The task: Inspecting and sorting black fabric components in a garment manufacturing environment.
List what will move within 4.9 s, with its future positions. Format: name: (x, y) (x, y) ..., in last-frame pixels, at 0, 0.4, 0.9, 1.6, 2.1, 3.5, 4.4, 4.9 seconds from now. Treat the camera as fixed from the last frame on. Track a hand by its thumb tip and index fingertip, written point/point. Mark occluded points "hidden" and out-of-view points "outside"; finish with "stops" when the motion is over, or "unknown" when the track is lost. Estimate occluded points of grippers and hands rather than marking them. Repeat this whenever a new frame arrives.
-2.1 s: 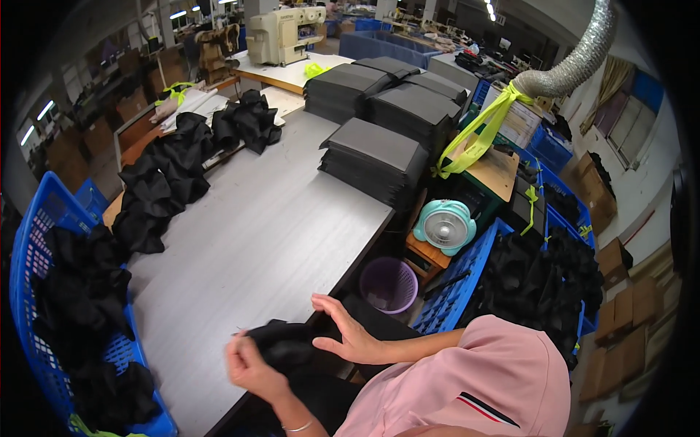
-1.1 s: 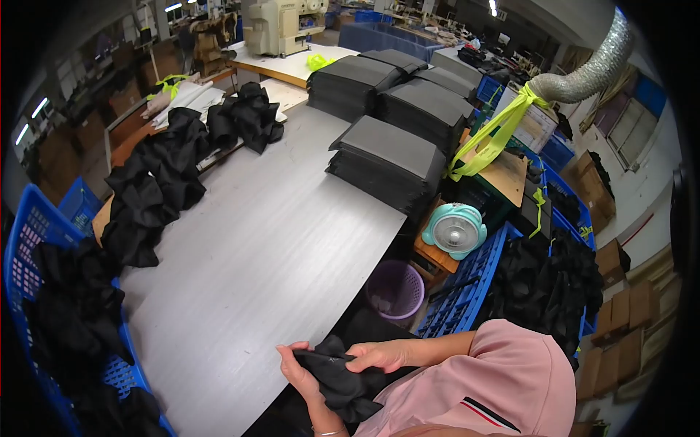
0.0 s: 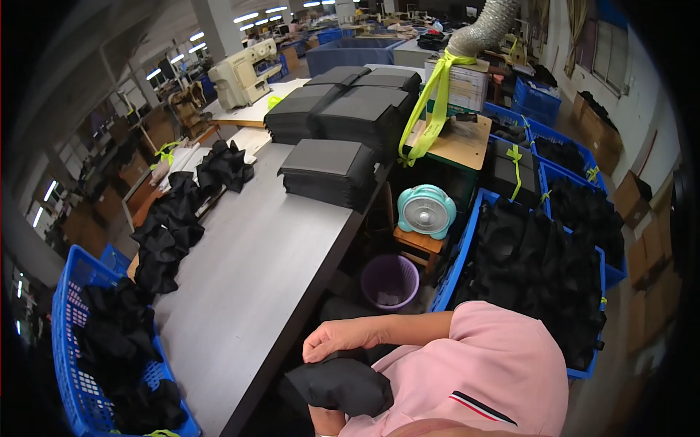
black fabric sleeve with loop: (339, 387) (355, 378) (296, 377) (279, 364) (274, 345) (258, 343) (248, 296) (234, 298)
left hand: (336, 377)/(336, 364) (362, 355)/(361, 335) (248, 328)/(242, 308) (248, 333)/(245, 324) (266, 357)/(262, 344) (265, 329)/(268, 313) (275, 337)/(271, 331) (246, 336)/(241, 332)
right hand: (307, 359)/(308, 364) (290, 367)/(298, 365) (337, 365)/(327, 361) (283, 312)/(277, 317) (283, 312)/(268, 286) (277, 297)/(277, 301) (279, 319)/(281, 310) (278, 286)/(271, 282)

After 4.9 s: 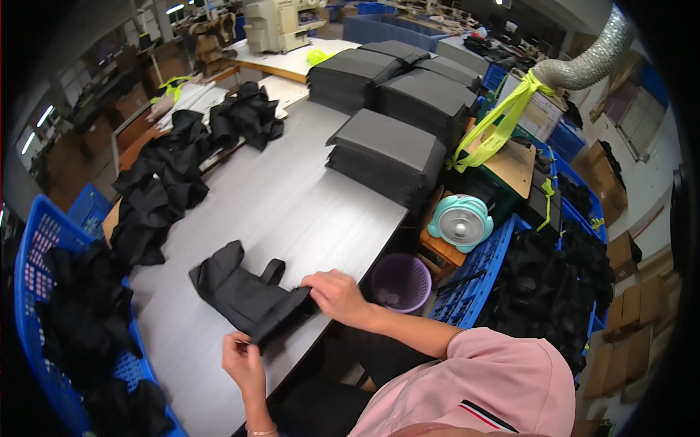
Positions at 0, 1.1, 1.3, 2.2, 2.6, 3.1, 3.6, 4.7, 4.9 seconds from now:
black fabric sleeve with loop: (249, 297) (250, 292) (251, 282) (241, 305) stops
gray panel with black edging: (387, 138) (387, 138) (387, 138) (381, 136) (396, 145) (341, 321) (337, 358) (376, 352) (381, 355)
left hand: (259, 344)/(253, 340) (253, 305)/(250, 300) (258, 296)/(256, 291) (244, 332)/(215, 320) (290, 365)/(272, 353) (341, 346)/(369, 320) (341, 352)/(336, 333) (354, 363)/(345, 349) (361, 377)/(355, 360)
right hand: (313, 291)/(307, 285) (303, 307)/(300, 301) (291, 316)/(285, 305) (403, 156)/(406, 148) (404, 171)/(404, 169) (379, 357)/(376, 352) (377, 359)/(374, 338) (419, 304)/(407, 304) (417, 302)/(405, 304)

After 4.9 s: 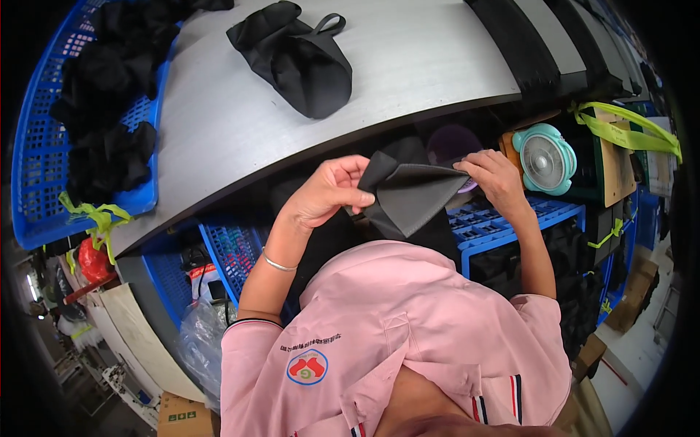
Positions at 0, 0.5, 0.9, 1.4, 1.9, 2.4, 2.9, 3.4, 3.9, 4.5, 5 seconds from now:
black fabric sleeve with loop: (293, 61) (293, 61) (279, 51) (297, 55) (285, 95) (309, 87) (387, 89) (391, 91) (382, 93) (347, 85) (357, 71)
gray panel with black edging: (407, 193) (399, 161) (352, 100) (356, 112) (347, 132) hidden hidden hidden hidden hidden hidden
left hand: (371, 202)/(378, 178) (327, 154)/(315, 147) (297, 92)/(294, 76) (292, 95)/(295, 58) (314, 142)/(341, 110) (359, 174)/(387, 142) (346, 196)/(351, 152) (363, 167)/(356, 119) (364, 173)/(364, 123) (308, 159)/(300, 133) (351, 148)/(356, 149)
right hand: (475, 174)/(464, 164) (469, 174)/(461, 161) (409, 162)/(407, 140) (398, 151)/(394, 118) (411, 176)/(384, 142) (379, 166)/(365, 138) (413, 98)/(397, 90) (425, 96)/(406, 87) (412, 103)/(390, 95) (360, 127)/(355, 102) (338, 151)/(333, 127)

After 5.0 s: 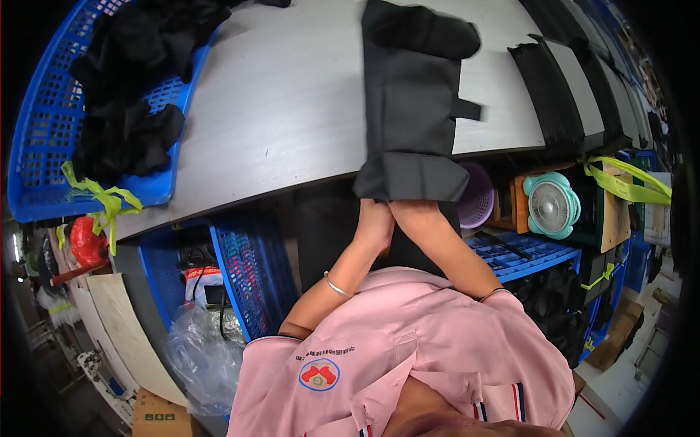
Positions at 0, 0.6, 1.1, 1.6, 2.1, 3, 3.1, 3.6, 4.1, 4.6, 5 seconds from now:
black fabric sleeve with loop: (413, 104) (376, 114) (371, 172) (399, 206) (395, 201) (409, 223) (402, 228) (413, 196) (416, 204) (469, 237) (502, 312)
left hand: (390, 177)/(396, 178) (345, 179)/(322, 165) (342, 169)/(347, 158) (363, 203)/(373, 190) (376, 214)/(376, 203) (387, 226)/(389, 203) (376, 230)/(378, 198) (391, 221)/(394, 204) (388, 229)/(392, 211) (435, 258)/(440, 240) (436, 245)/(434, 224)
right hand: (381, 178)/(382, 155) (371, 176)/(371, 167) (388, 246)/(386, 239) (435, 214)/(433, 212) (448, 199)/(455, 195) (446, 218)/(436, 206) (437, 239)/(426, 223) (513, 227)/(516, 214) (471, 247)/(480, 249) (489, 262)/(495, 234) (509, 325)/(508, 325)

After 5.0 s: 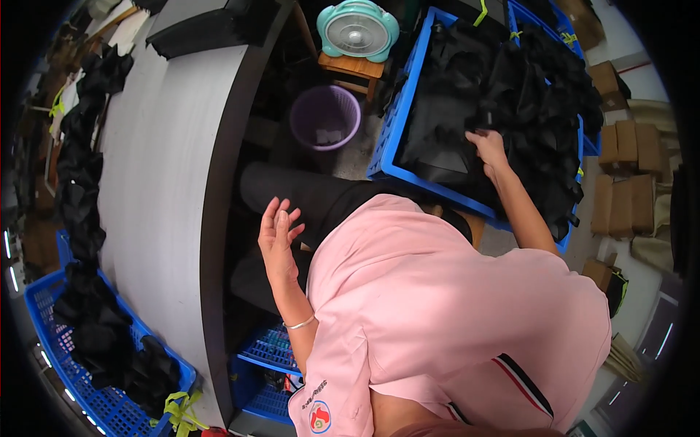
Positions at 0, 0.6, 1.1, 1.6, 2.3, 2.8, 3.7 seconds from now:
black fabric sleeve with loop: hidden hidden hidden (119, 312) (193, 227) (203, 255) (236, 245)
left hand: (282, 213)/(276, 199) (284, 227)/(285, 220) (168, 283)/(158, 282) (127, 301)/(124, 303) (261, 245)/(251, 241) (169, 269)/(169, 261) (239, 258)/(237, 261)
right hand: (463, 135)/(465, 135) (422, 149)/(429, 120) (448, 142)/(453, 118) (236, 204)/(222, 201) (155, 218)/(148, 218) (185, 278)/(181, 272) (236, 217)/(222, 205)

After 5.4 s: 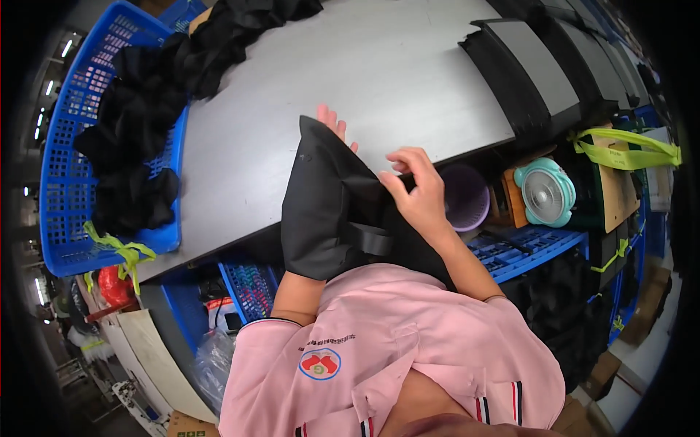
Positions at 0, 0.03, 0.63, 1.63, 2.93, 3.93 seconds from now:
black fabric sleeve with loop: (328, 205) (330, 207) (361, 229) (317, 198) (388, 128) (310, 127)
left hand: (317, 130)/(322, 108) (322, 133)/(326, 111) (328, 253)/(355, 238) (289, 223)/(302, 202) (347, 135)/(377, 131) (301, 171)/(278, 155)
right hand: (384, 174)/(393, 163) (376, 175)/(388, 163) (421, 159)/(407, 152) (391, 186)/(380, 178) (422, 157)/(400, 143) (364, 161)/(371, 145)

